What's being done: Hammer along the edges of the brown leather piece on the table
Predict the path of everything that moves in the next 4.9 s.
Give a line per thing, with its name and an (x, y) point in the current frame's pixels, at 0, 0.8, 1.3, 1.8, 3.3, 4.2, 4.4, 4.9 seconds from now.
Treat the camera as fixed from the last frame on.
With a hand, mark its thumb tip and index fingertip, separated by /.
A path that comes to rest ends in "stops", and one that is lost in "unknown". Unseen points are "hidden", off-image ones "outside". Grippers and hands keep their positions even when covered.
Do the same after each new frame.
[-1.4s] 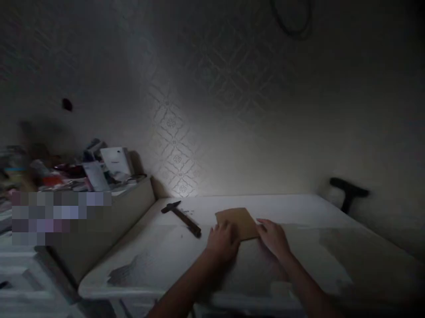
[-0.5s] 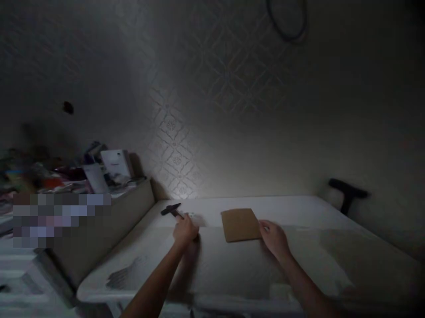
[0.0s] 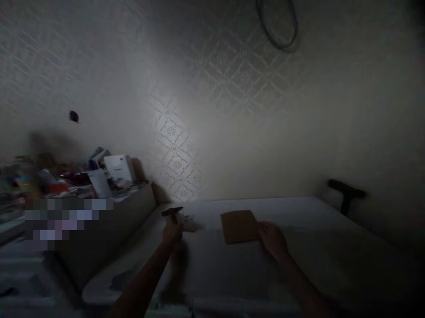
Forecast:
dark hammer: (174, 222) (254, 220) (260, 219) (256, 221) (266, 221) stops
left hand: (179, 224)/(174, 218) (255, 229)/(250, 216) (266, 223)/(261, 217) (254, 227)/(254, 218) (231, 236)/(231, 226) (183, 215)/(183, 215) (187, 220)/(186, 219) (185, 222)/(186, 222)
right hand: (261, 227)/(255, 225) (267, 221)/(264, 216) (268, 219)/(265, 216) (254, 227)/(254, 215) (260, 227)/(253, 217) (245, 217)/(241, 212) (254, 215)/(254, 210) (269, 220)/(270, 216)

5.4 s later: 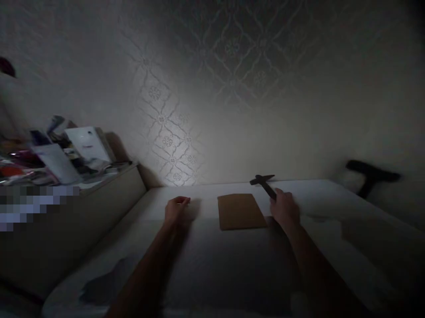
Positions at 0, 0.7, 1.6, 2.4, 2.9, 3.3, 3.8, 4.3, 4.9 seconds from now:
dark hammer: (274, 196) (266, 195) (264, 196) (263, 197) (260, 199) (258, 204) stops
small metal nail: (183, 202) (226, 204) (224, 204) (225, 208) (226, 206) (225, 208) (226, 208) hidden hidden
left hand: (191, 198)/(191, 201) (225, 205)/(225, 207) (223, 205)/(223, 207) (225, 207)/(226, 209) (225, 210)/(223, 205) (225, 211)/(221, 202) (225, 211)/(222, 202) (227, 222)/(221, 203) (229, 222)/(221, 202)
right hand: (273, 198)/(274, 192) (264, 197)/(261, 189) (262, 199)/(258, 190) (261, 199)/(255, 189) (257, 201)/(248, 192) (255, 205)/(243, 196) stops

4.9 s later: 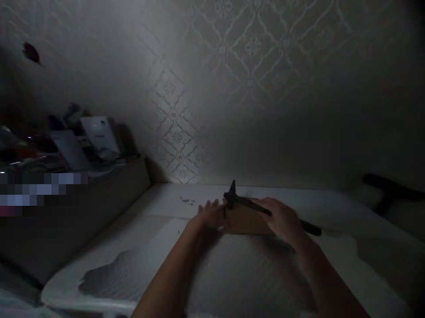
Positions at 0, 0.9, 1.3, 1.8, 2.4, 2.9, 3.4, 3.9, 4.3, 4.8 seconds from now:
left hand: (233, 225)/(226, 205) (232, 224)/(226, 204) (232, 224)/(225, 203) (233, 224)/(225, 204) (239, 233)/(226, 203) unknown

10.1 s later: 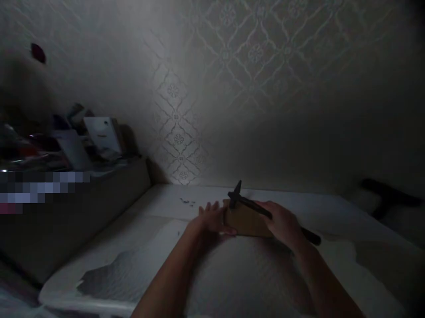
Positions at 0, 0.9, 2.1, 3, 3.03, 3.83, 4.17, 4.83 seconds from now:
dark hammer: (267, 213) (267, 211) (266, 212) (267, 213) (267, 214) (293, 215) (291, 215) (293, 222)
right hand: (265, 214)/(253, 203) (264, 213)/(253, 203) (264, 213)/(252, 202) (263, 213)/(252, 203) (263, 214)/(252, 203) (288, 212)/(287, 209) (287, 214)/(286, 211) (264, 210)/(258, 208)

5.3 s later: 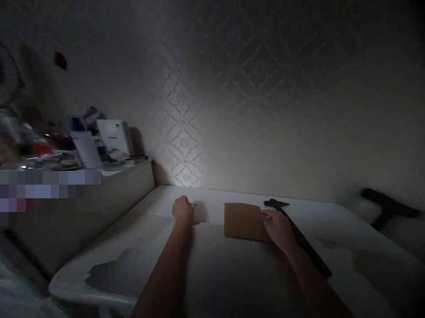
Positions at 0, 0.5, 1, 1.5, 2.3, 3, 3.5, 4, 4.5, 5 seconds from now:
dark hammer: (293, 228) (293, 228) (293, 228) (293, 228) (293, 228) (293, 228) (293, 228) (294, 226) (266, 215) (264, 215)
left hand: (187, 206)/(186, 204) (187, 208)/(186, 206) (184, 209)/(185, 207) (193, 203)/(194, 202) (231, 212)/(231, 215) (232, 214)/(231, 218) (231, 215)/(230, 219) (228, 219)/(230, 219) (228, 220)/(229, 213) (229, 220)/(229, 211)
right hand: (264, 216)/(259, 214) (264, 216)/(257, 214) (264, 216)/(257, 214) (263, 216)/(256, 214) (246, 225)/(241, 218) (246, 225)/(241, 217) (252, 220)/(250, 213) (290, 223)/(288, 213) (265, 216)/(253, 204) (264, 218)/(249, 205)

